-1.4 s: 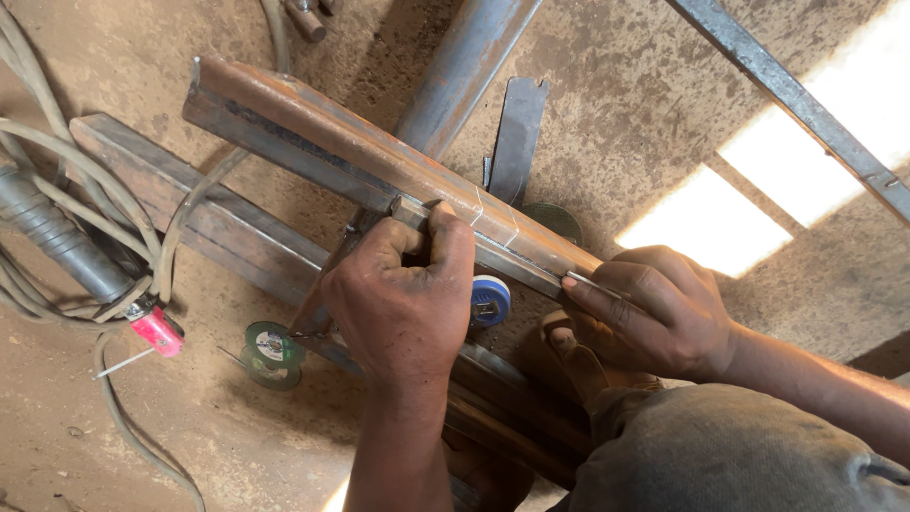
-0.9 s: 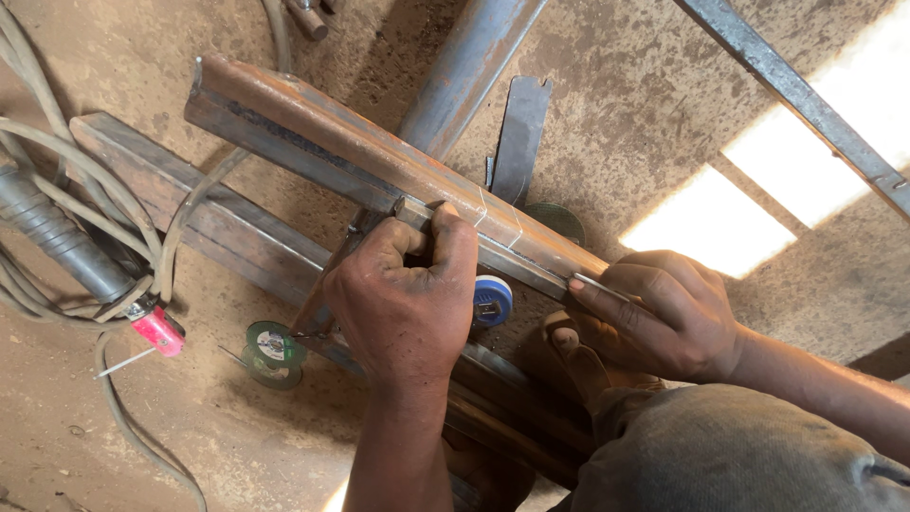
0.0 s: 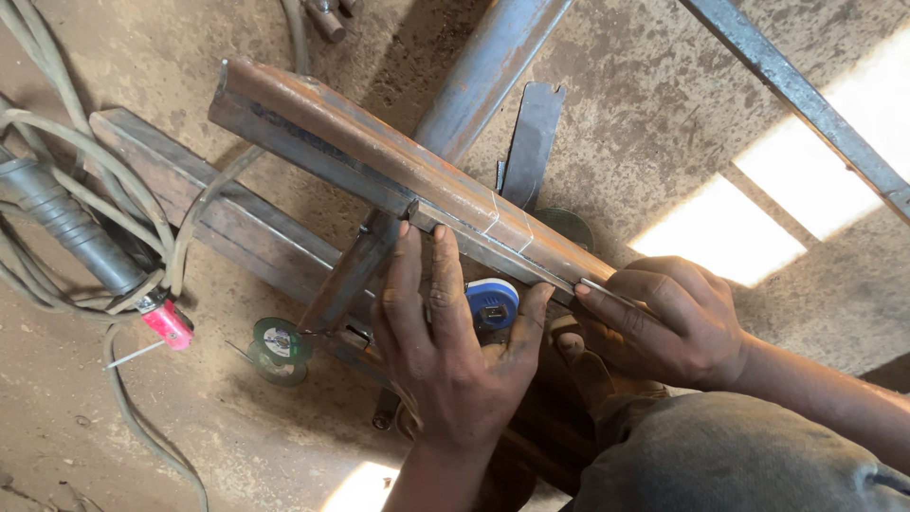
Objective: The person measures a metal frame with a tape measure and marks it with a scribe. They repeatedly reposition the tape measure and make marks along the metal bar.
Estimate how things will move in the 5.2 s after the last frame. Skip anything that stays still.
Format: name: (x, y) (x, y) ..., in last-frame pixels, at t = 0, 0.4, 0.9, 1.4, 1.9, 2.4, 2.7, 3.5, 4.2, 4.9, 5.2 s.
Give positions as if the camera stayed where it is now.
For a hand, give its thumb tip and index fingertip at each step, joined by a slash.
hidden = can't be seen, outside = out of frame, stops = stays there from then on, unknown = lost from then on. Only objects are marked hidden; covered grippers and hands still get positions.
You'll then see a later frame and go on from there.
narrow steel straightedge: (505, 260) (509, 259) (511, 263) (511, 263) (510, 264) (521, 282) (511, 285) (510, 290) (509, 288) (463, 330) (446, 324)
thin white marking stick: (607, 293) (609, 292) (608, 293) (608, 294) (607, 295) (546, 233) (506, 242) (586, 204) (648, 174) (645, 97) (645, 89)
left hand: (545, 292)/(437, 234) (550, 286)/(443, 228) (553, 291)/(445, 233) (553, 291)/(446, 232) (553, 295)/(443, 239) (550, 298)/(442, 238) (545, 303)/(437, 238) (539, 304)/(441, 238) (454, 304)/(456, 274) (427, 346)/(421, 329) (408, 335)/(410, 325)
right hand: (581, 325)/(580, 291) (583, 323)/(580, 291) (582, 324)/(578, 293) (581, 327)/(579, 293) (583, 328)/(580, 297) (564, 242)/(554, 231) (520, 250)/(512, 241) (540, 262)/(526, 257) (660, 189)/(639, 194) (632, 144)/(626, 93) (624, 144)/(625, 88)

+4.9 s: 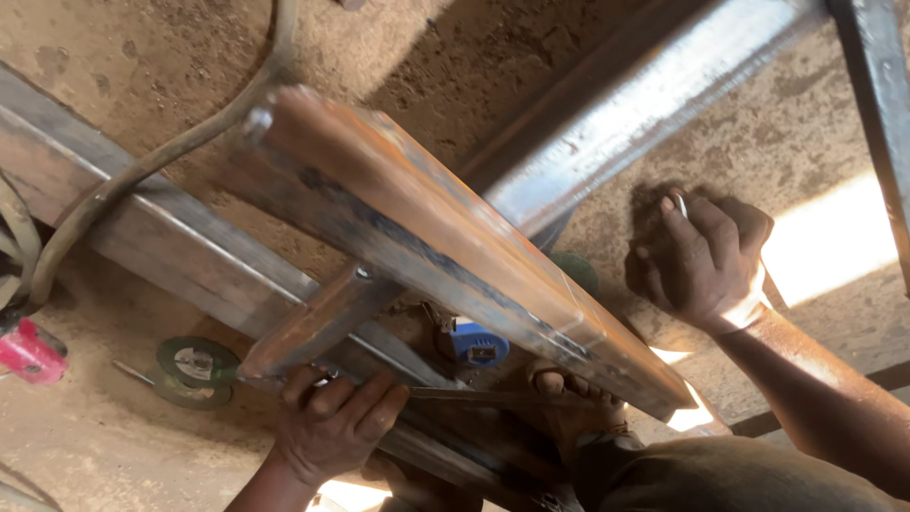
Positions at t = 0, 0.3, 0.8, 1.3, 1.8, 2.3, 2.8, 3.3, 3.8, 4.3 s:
narrow steel straightedge: (444, 394) (425, 386) (429, 348) (435, 348) (434, 347) (417, 336) (413, 335) (442, 335) (459, 330) (484, 303)
thin white marking stick: (681, 206) (684, 199) (685, 190) (603, 386) hidden hidden hidden hidden hidden hidden
left hand: (398, 404)/(397, 390) (378, 392)/(384, 382) (393, 373)/(387, 349) (386, 372)/(373, 347) (385, 368)/(373, 348) (385, 355)/(376, 335) (384, 351)/(373, 332) (394, 354)/(382, 334) (409, 345)/(394, 329) (430, 312)/(425, 288)
right hand: (649, 239)/(669, 200) (643, 239)/(669, 194) (648, 234)/(676, 184) (598, 385)/(603, 381) (576, 343)/(554, 332) (547, 392)/(550, 386) (550, 383)/(545, 373) (704, 369)/(707, 379) (599, 341)/(641, 291) (614, 343)/(630, 293)

